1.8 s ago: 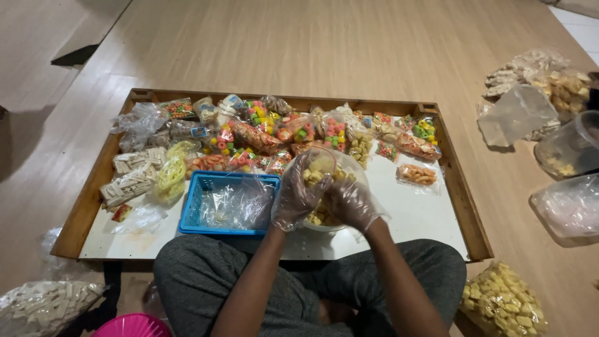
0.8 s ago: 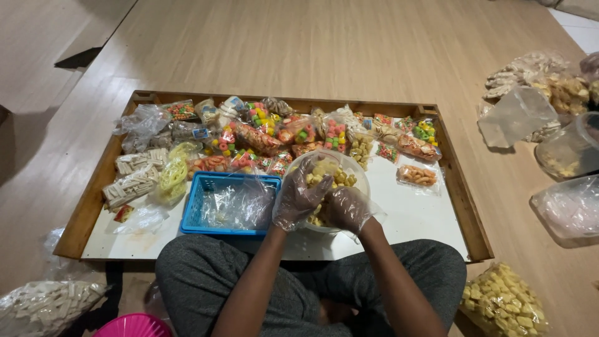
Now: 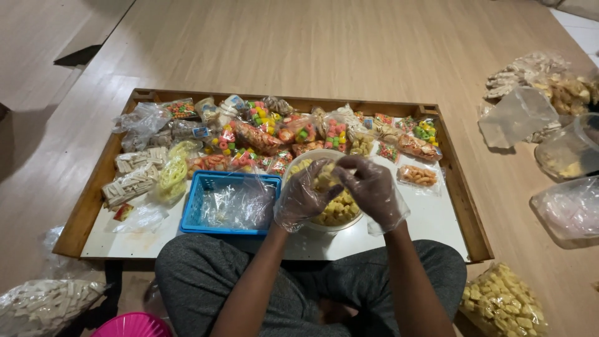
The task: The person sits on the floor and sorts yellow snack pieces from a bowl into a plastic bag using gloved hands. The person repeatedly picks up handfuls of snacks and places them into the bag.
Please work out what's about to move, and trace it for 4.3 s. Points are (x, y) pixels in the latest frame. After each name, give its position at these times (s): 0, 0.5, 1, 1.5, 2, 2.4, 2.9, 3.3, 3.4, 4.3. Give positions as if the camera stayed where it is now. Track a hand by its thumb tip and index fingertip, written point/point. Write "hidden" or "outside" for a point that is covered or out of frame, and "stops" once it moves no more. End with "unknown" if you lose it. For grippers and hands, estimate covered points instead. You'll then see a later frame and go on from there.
left hand: (344, 188)/(332, 162) (342, 188)/(327, 149) (338, 187)/(325, 161) (344, 190)/(326, 162) (334, 173)/(323, 145) (332, 179)/(317, 153) (331, 178)/(321, 156) (338, 181)/(327, 159) (339, 181)/(327, 159) (340, 185)/(325, 152)
right hand: (334, 170)/(336, 162) (330, 176)/(330, 173) (332, 178)/(336, 175) (337, 176)/(338, 171) (326, 169)/(323, 164) (341, 161)/(342, 153) (329, 181)/(330, 174) (333, 171)/(332, 160) (336, 164)/(337, 150) (328, 179)/(328, 174)

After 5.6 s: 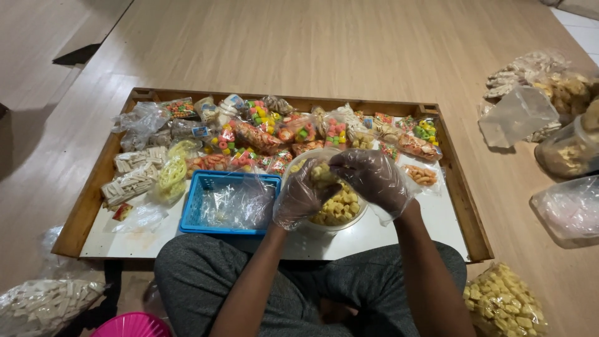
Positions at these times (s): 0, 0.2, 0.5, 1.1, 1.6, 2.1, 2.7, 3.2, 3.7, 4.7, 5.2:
left hand: (339, 187)/(327, 163) (337, 185)/(324, 163) (342, 188)/(327, 156) (335, 185)/(319, 148) (336, 182)/(321, 154) (335, 181)/(323, 158) (343, 189)/(331, 165) (338, 179)/(334, 158) (341, 190)/(330, 167) (335, 176)/(321, 149) (325, 167)/(321, 158)
right hand: (336, 170)/(330, 163) (338, 165)/(331, 158) (342, 167)/(338, 160) (350, 147)/(346, 136) (331, 186)/(334, 180) (334, 170)/(338, 172) (332, 171)/(335, 165) (334, 187)/(324, 173) (339, 174)/(335, 166) (336, 177)/(337, 173) (327, 172)/(324, 167)

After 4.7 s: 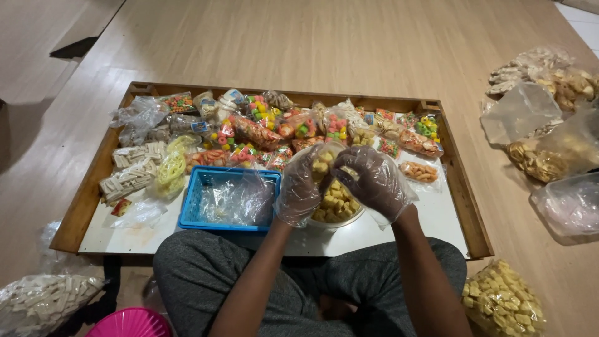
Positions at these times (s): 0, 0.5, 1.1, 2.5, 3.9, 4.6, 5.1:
left hand: (336, 173)/(322, 146) (325, 164)/(322, 154) (338, 177)/(328, 142) (339, 183)/(328, 158) (344, 185)/(327, 163) (333, 177)/(322, 148) (337, 177)/(319, 160)
right hand: (337, 174)/(338, 170) (328, 169)/(325, 164) (345, 167)/(345, 163) (337, 173)/(337, 165) (335, 172)/(337, 165) (349, 152)/(349, 146) (345, 194)/(349, 192)

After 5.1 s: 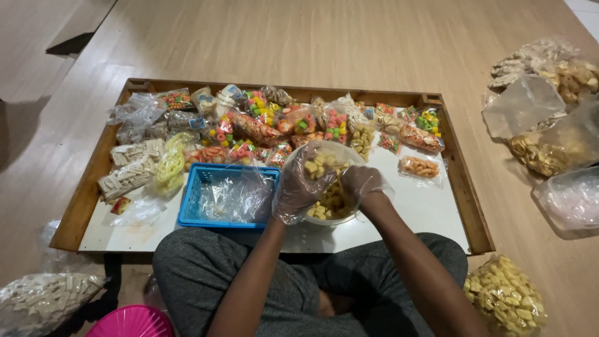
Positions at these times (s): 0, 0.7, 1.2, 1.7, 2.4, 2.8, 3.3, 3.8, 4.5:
left hand: (337, 173)/(319, 156) (336, 170)/(320, 152) (340, 179)/(322, 149) (341, 179)/(321, 144) (341, 177)/(321, 144) (339, 173)/(317, 148) (337, 180)/(319, 152) (339, 178)/(319, 142) (337, 176)/(316, 141)
right hand: (346, 190)/(350, 187) (342, 157)/(345, 149) (331, 172)/(326, 162) (332, 163)/(332, 158) (354, 182)/(357, 184) (344, 193)/(343, 189) (339, 146)/(349, 140) (325, 167)/(321, 160) (348, 132)/(346, 126)

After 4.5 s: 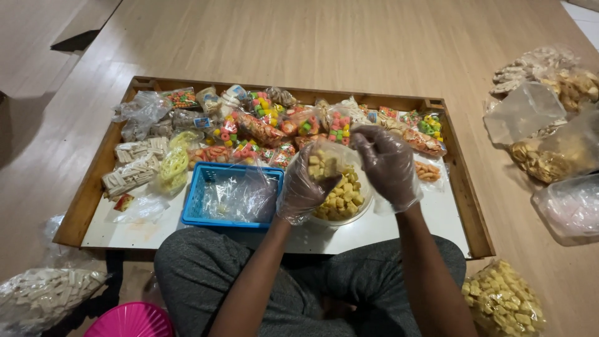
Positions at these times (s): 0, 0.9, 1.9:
left hand: (342, 178)/(322, 143) (341, 176)/(328, 154) (345, 185)/(329, 146)
right hand: (354, 134)/(352, 129) (344, 163)/(345, 153) (336, 165)/(335, 159)

